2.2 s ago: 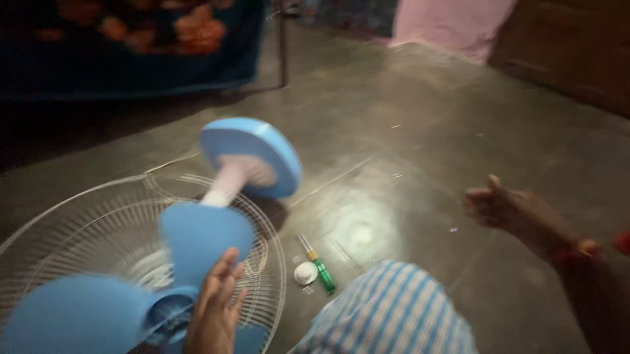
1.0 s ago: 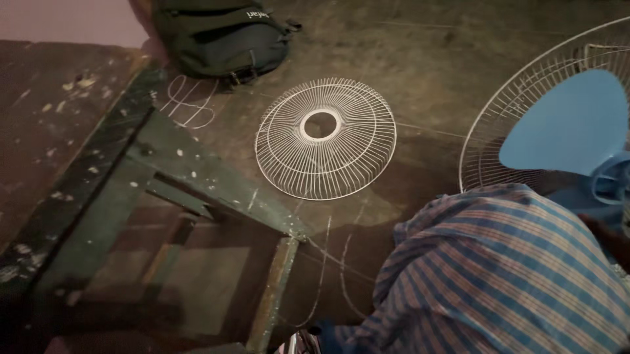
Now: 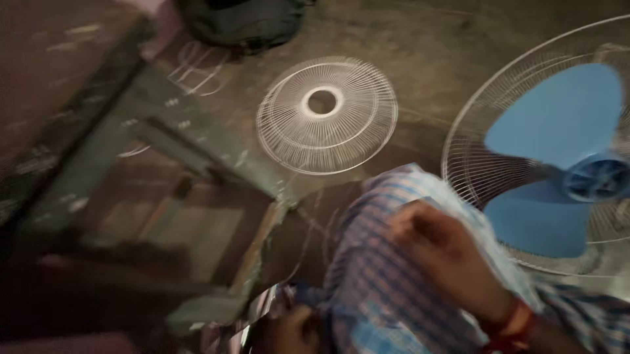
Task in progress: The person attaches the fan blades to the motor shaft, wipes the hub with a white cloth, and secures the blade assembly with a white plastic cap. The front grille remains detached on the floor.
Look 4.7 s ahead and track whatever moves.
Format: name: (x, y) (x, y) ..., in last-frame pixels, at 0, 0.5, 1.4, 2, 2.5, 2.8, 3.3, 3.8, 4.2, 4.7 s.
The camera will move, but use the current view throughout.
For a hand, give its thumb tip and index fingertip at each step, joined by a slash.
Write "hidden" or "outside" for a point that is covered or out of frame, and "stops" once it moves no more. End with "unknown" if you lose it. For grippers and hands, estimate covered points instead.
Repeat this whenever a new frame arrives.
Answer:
left hand: (304, 335)/(307, 327) (275, 350)/(276, 330) outside (629, 161)/(629, 154) outside/(625, 147) outside outside outside outside outside
right hand: (400, 239)/(396, 238) (335, 287)/(329, 276) outside outside outside outside outside outside outside outside

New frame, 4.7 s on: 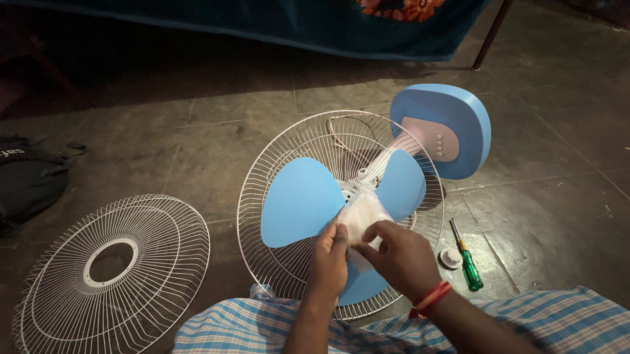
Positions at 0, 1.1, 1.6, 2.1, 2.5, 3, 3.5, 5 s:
left hand: (340, 224)/(347, 215) (335, 222)/(335, 208) (361, 231)/(354, 218) (357, 229)/(358, 223) (349, 227)/(356, 225) (350, 227)/(357, 223) (362, 234)/(359, 225) (363, 238)/(364, 222)
right hand: (358, 248)/(370, 239) (368, 242)/(365, 240) (370, 235)/(363, 239) (370, 237)/(363, 238) (369, 238)/(364, 237) (369, 241)/(365, 241) (370, 235)/(367, 237) (382, 216)/(383, 213)

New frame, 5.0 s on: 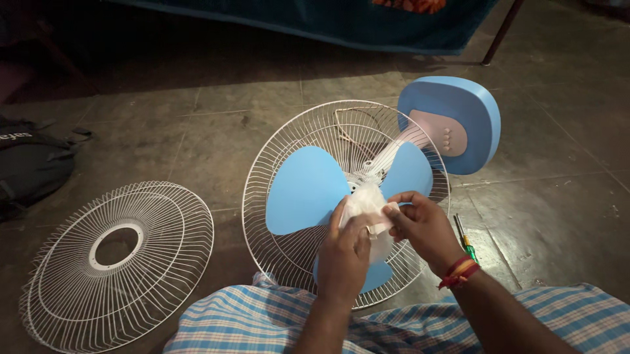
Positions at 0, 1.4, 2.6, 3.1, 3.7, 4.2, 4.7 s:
clear plastic packet of white tissues: (367, 219) (371, 213) (382, 217) (492, 158) (493, 240) stops
white wiping cloth: hidden hidden (362, 229) (340, 224) (368, 230) (419, 190) (380, 222)
left hand: (367, 231)/(369, 215) (349, 220)/(359, 220) (350, 227)/(365, 209) (322, 212)/(329, 221) (352, 210)/(347, 208) (314, 194)/(256, 174) (361, 249)/(358, 198)
right hand: (388, 209)/(389, 207) (377, 226)/(375, 216) (388, 221)/(391, 191) (494, 169)/(505, 162) (455, 168)/(443, 163) (428, 197)/(436, 191) (377, 248)/(370, 230)

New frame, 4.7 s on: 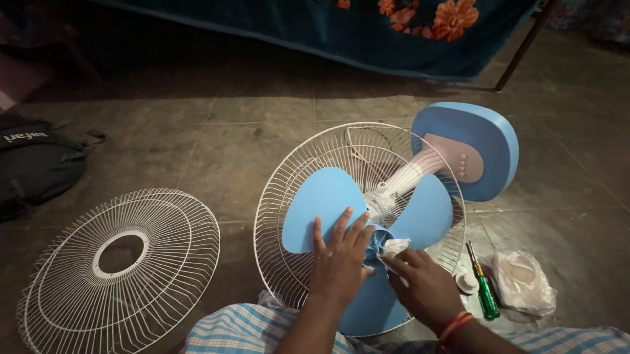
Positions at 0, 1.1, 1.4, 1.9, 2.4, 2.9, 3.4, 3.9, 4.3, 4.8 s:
white wiping cloth: (395, 251) (424, 241) (391, 259) (387, 260) (372, 259) (425, 227) (396, 237) (402, 244) (393, 238) (425, 236)
left hand: (374, 278)/(374, 224) (372, 264)/(363, 223) (368, 263)/(364, 221) (363, 258)/(368, 222) (358, 251)/(365, 220) (362, 262)/(370, 228) (359, 265)/(371, 226) (359, 263)/(374, 225) (357, 268)/(370, 225) (372, 279)/(372, 223)
right hand: (390, 278)/(383, 258) (418, 237)/(422, 228) (388, 273)/(389, 258) (382, 281)/(378, 263) (375, 271)/(372, 273) (431, 227)/(434, 220) (389, 258)/(387, 246) (395, 271)/(388, 248) (401, 262)/(390, 256) (424, 236)/(429, 236)

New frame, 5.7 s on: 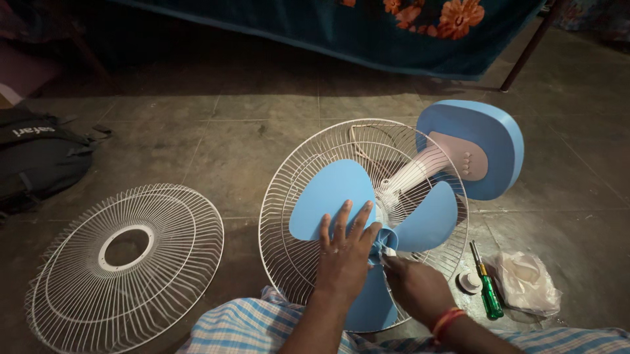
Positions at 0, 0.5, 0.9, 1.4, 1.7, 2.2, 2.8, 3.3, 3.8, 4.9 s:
white wiping cloth: (388, 256) (382, 256) (376, 264) (370, 258) (368, 265) (371, 249) (402, 229) (382, 245) (381, 244) (387, 236)
left hand: (371, 263)/(378, 223) (366, 254)/(372, 219) (372, 261)/(360, 210) (336, 221)/(293, 202) (337, 219)/(299, 206) (339, 219)/(298, 209) (336, 220)/(299, 202) (337, 219)/(295, 199) stops
right hand: (388, 272)/(383, 260) (384, 277)/(377, 257) (383, 279)/(371, 260) (371, 270)/(360, 268) (381, 281)/(368, 266) (366, 278)/(363, 253) (406, 246)/(402, 235) (388, 261)/(385, 252) (387, 264)/(384, 248) (393, 260)/(388, 245)

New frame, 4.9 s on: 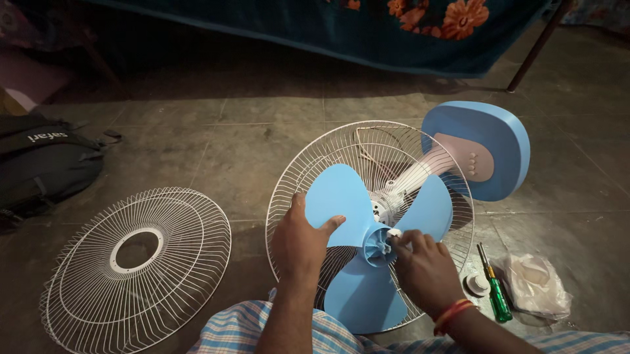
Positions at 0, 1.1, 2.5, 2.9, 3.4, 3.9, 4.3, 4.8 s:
white wiping cloth: (394, 235) (385, 267) (393, 251) (388, 257) (392, 258) (380, 234) (374, 250) (367, 216)
right hand: (399, 259)/(394, 244) (382, 291)/(376, 252) (392, 259)/(399, 254) (387, 274)/(389, 248) (394, 267)/(392, 255) (377, 245)/(380, 237) (381, 259)/(373, 247) (377, 230)/(380, 229)

